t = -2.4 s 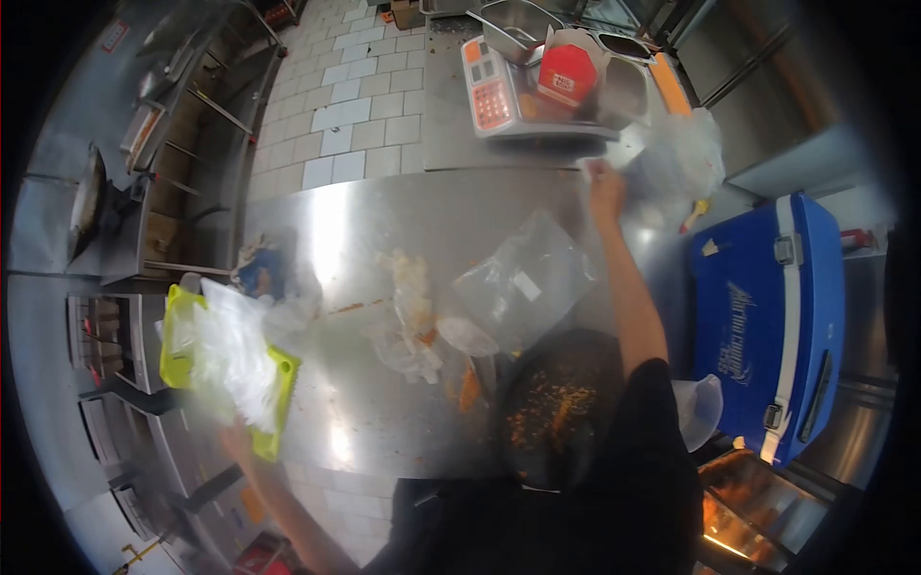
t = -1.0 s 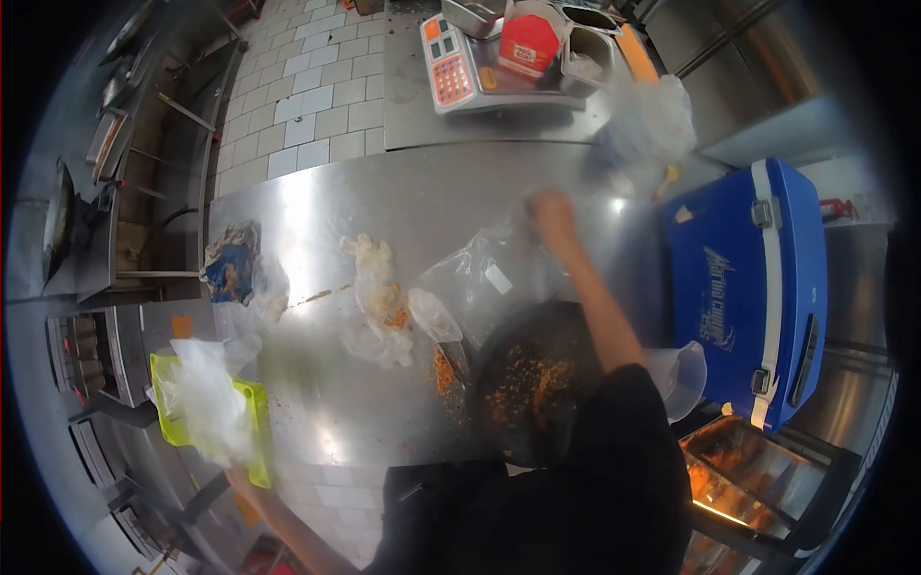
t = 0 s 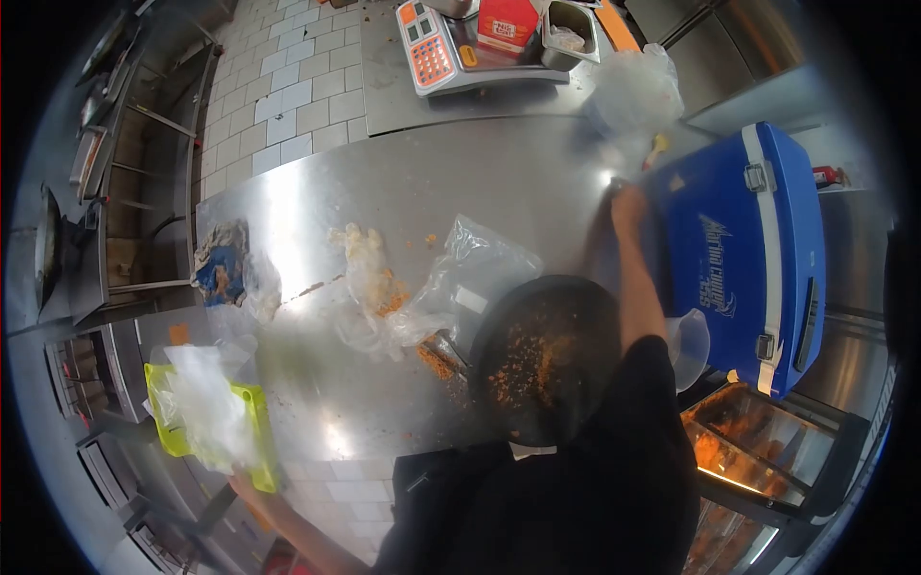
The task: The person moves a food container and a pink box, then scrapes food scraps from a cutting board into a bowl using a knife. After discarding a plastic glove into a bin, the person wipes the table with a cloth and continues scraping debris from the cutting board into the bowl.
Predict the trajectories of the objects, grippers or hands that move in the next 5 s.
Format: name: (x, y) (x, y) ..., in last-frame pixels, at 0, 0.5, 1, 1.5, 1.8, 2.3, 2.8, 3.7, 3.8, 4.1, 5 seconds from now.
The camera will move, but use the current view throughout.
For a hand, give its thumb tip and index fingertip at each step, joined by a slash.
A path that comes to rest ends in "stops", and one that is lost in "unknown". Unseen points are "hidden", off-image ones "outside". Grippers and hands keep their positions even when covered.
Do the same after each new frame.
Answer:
lime green basket of plastic gloves: (210, 420) (208, 422) (200, 421) (196, 420) (198, 416) (200, 419) (205, 425) (207, 433) (205, 439) (203, 436) (212, 450)
small white tissue: (614, 184) (611, 208) (606, 234) (584, 239) (551, 252) (496, 274) (482, 258) (571, 155) (497, 187) (402, 295) (498, 137)
clear plastic bag with white label: (475, 280) (475, 280) (475, 280) (475, 280) (475, 280) (475, 280) (425, 318) (412, 345) stops
small translucent plastic bag: (413, 326) (413, 326) (413, 326) (413, 326) (413, 326) (413, 326) (413, 326) (416, 280) (417, 275) (369, 319) (426, 312)
left hand: (233, 463)/(229, 457) (231, 467)/(228, 461) (225, 470)/(222, 463) (219, 469)/(217, 459) (218, 469)/(218, 460) (226, 472)/(219, 464) (229, 472)/(223, 464) (231, 480)/(226, 476) (234, 482)/(229, 478) (231, 482)/(226, 477) (241, 497)/(233, 491)
right hand: (604, 185)/(604, 188) (651, 216)/(652, 219) (601, 227)/(601, 229) (586, 251)/(590, 250) (635, 313)/(639, 311) (505, 284)/(512, 283) (489, 260)/(490, 253) (565, 162)/(567, 159) (502, 187)/(502, 180) (406, 291)/(404, 286) (493, 145)/(496, 146)

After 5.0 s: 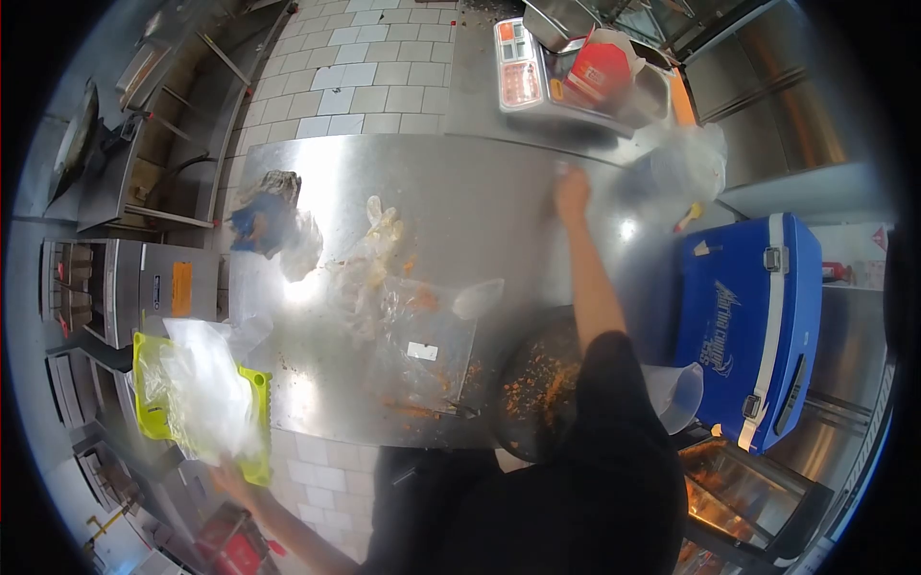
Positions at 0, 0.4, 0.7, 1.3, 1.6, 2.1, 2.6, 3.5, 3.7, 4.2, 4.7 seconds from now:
lime green basket of plastic gloves: (202, 397) (202, 399) (205, 405) (198, 422) (197, 419) (190, 419) (200, 436) (209, 437) (204, 435) (187, 409) (159, 380)
small white tissue: (561, 170) (429, 228) (396, 259) (457, 204) (476, 234) (442, 274) (411, 215) (398, 201) (372, 184) (335, 222) (351, 300)
left hand: (221, 453)/(213, 445) (225, 453)/(216, 446) (230, 458)/(220, 450) (228, 476)/(219, 470) (223, 466)/(217, 461) (218, 465)/(208, 459) (231, 485)/(221, 481) (239, 480)/(234, 477) (233, 476)/(229, 472) (212, 450)/(204, 442) (182, 417)/(176, 407)
right hand: (555, 175)/(556, 177) (440, 233)/(436, 228) (404, 245)/(404, 242) (464, 210)/(463, 209) (464, 262)/(462, 259) (451, 281)/(451, 276) (413, 232)/(414, 228) (401, 203)/(400, 201) (370, 188)/(367, 182) (341, 240)/(339, 235) (351, 290)/(347, 288)

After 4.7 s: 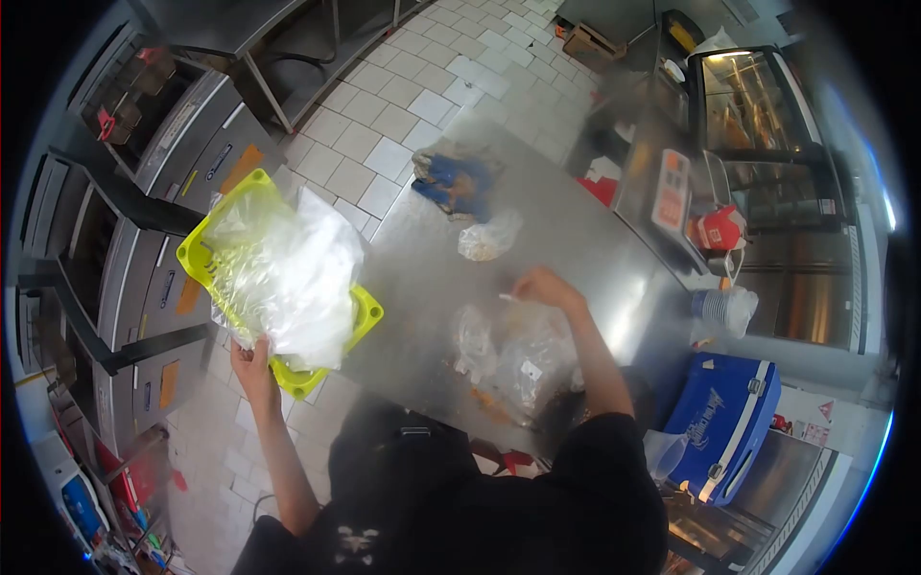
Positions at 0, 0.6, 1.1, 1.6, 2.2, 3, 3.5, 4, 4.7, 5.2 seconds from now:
lime green basket of plastic gloves: (279, 279) (305, 251) (555, 220) (651, 304) (666, 329) stops
small white tissue: (508, 298) (498, 270) (585, 400) (561, 465) (626, 402) (594, 341) stops
clean clear disposable glove: hidden hidden hidden hidden hidden hidden (660, 324) (668, 350) (595, 406) (559, 400)
left hand: (262, 335)/(250, 317) (278, 304)/(270, 283) (506, 238)/(506, 215) (632, 301)/(634, 278) (613, 336)/(604, 341) (490, 379)/(494, 366) (417, 422)/(416, 415) (521, 408)/(522, 385) (586, 399)/(586, 397) (532, 392)/(528, 395)
right hand: (525, 292)/(519, 288) (511, 291)/(506, 284) (588, 407)/(590, 406) (567, 473)/(570, 472) (634, 415)/(638, 409) (658, 392)/(654, 388) (655, 303)/(665, 303) (695, 357)/(687, 349) (601, 427)/(602, 410) (603, 411)/(608, 405)

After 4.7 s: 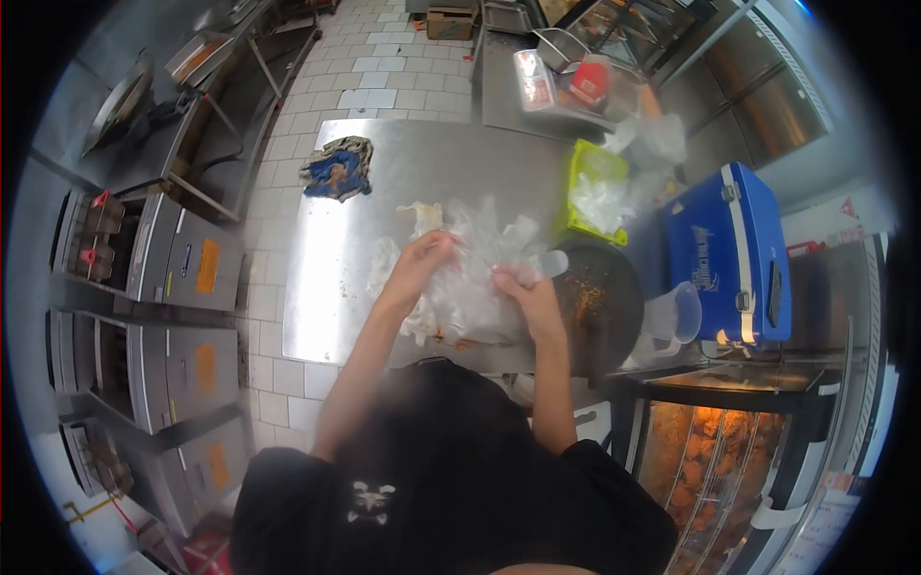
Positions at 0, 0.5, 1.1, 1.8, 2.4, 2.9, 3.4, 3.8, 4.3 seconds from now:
clean clear disposable glove: (479, 259) (449, 274) (428, 309) (446, 278) (468, 285) (435, 262) (479, 229) hidden hidden
left hand: (454, 252)/(463, 255) (416, 276)/(419, 283) (416, 307)/(400, 310) (459, 304)/(460, 278) (461, 297)/(453, 297) (449, 262)/(456, 250) (456, 196)/(484, 197) (402, 275)/(407, 268) (358, 356)/(357, 348)
right hand: (501, 277)/(500, 265) (503, 265)/(511, 260) (442, 286)/(448, 284) (455, 255)/(459, 246) (479, 259)/(481, 255) (435, 265)/(439, 260) (496, 279)/(500, 270) (628, 114)/(630, 114) (619, 102)/(628, 99)

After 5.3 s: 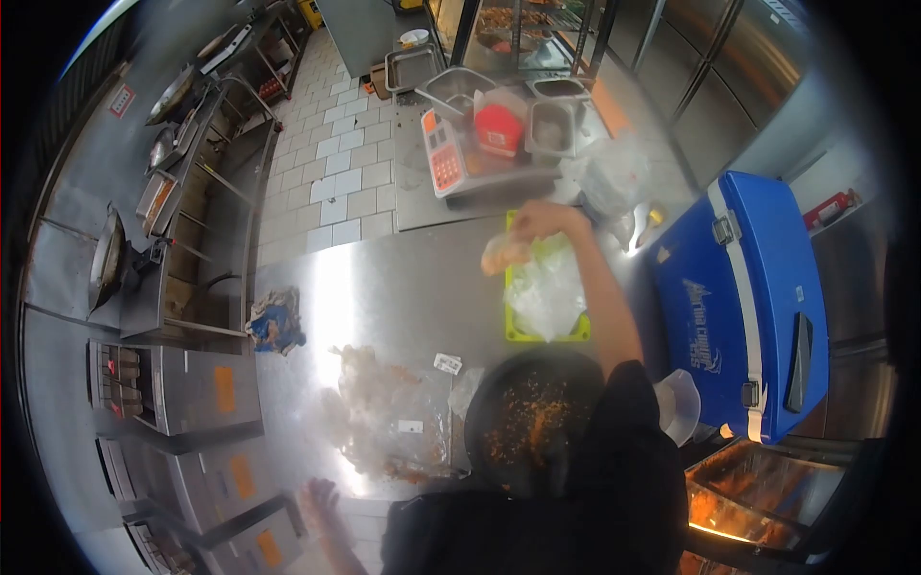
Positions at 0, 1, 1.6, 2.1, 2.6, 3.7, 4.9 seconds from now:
small plastic bag with orange residue: (504, 253) (485, 298) stops
small crumpled clear wrapper: hidden (508, 140) (477, 324) (488, 333) stops
metal tongs: (429, 470) (429, 470) (429, 470) (429, 470) (429, 470) (446, 444) (520, 470)
left hand: (305, 491)/(312, 481) (308, 500)/(314, 490) (308, 498)/(316, 488) (290, 478)/(300, 470) (321, 470)/(298, 445) (436, 469)/(437, 460) (371, 459)/(366, 447)
right hand: (518, 230)/(520, 224) (521, 157)/(527, 145) (492, 322)/(490, 313) (465, 400)/(463, 380) (407, 454)/(415, 453) (451, 560)/(456, 553) (490, 522)/(498, 520)

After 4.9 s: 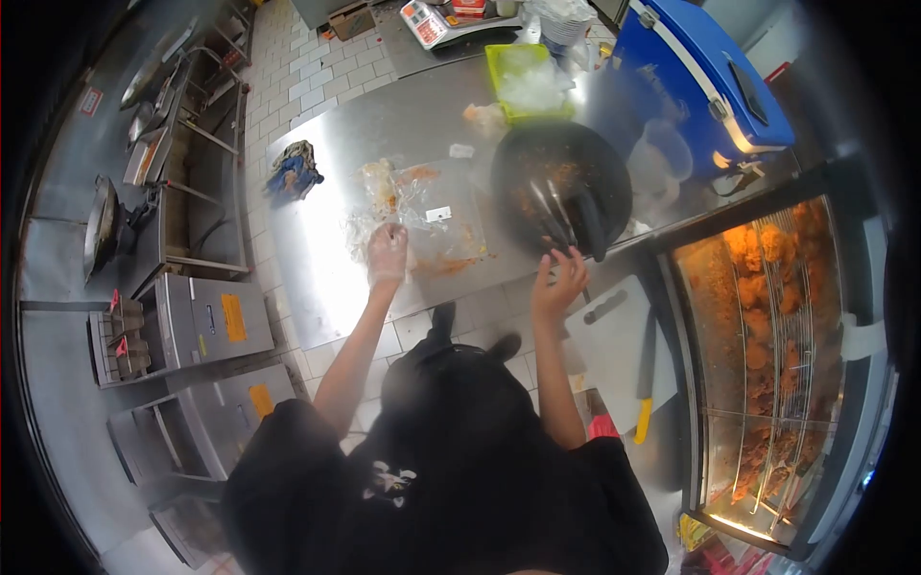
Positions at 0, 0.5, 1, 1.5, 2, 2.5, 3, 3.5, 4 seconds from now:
clear plastic bag with white label: (437, 208) (437, 208) (437, 208) (437, 208) (441, 233) (439, 239) (471, 187) (474, 182) (495, 140)
sauce-stained plastic glove: (378, 185) (378, 185) (377, 184) (415, 204) (434, 221) (438, 244) (468, 190) (466, 185) (488, 143)
crumpled clear plastic glove: hidden (383, 254) (375, 208) (396, 219) hidden hidden hidden hidden hidden
left hand: (408, 232)/(400, 228) (384, 251)/(368, 228) (364, 193)/(371, 173) (414, 191)/(410, 174) (419, 217)/(431, 204) (426, 234)/(440, 208) (449, 163)/(468, 156) (457, 171)/(472, 154) (478, 131)/(485, 116)
right hand: (547, 258)/(554, 253) (458, 282)/(460, 280) (454, 290)/(456, 289) (475, 304)/(479, 301) (461, 263)/(465, 243) (456, 245)/(458, 231) (495, 299)/(500, 291) (504, 361)/(507, 356) (493, 395)/(495, 394)

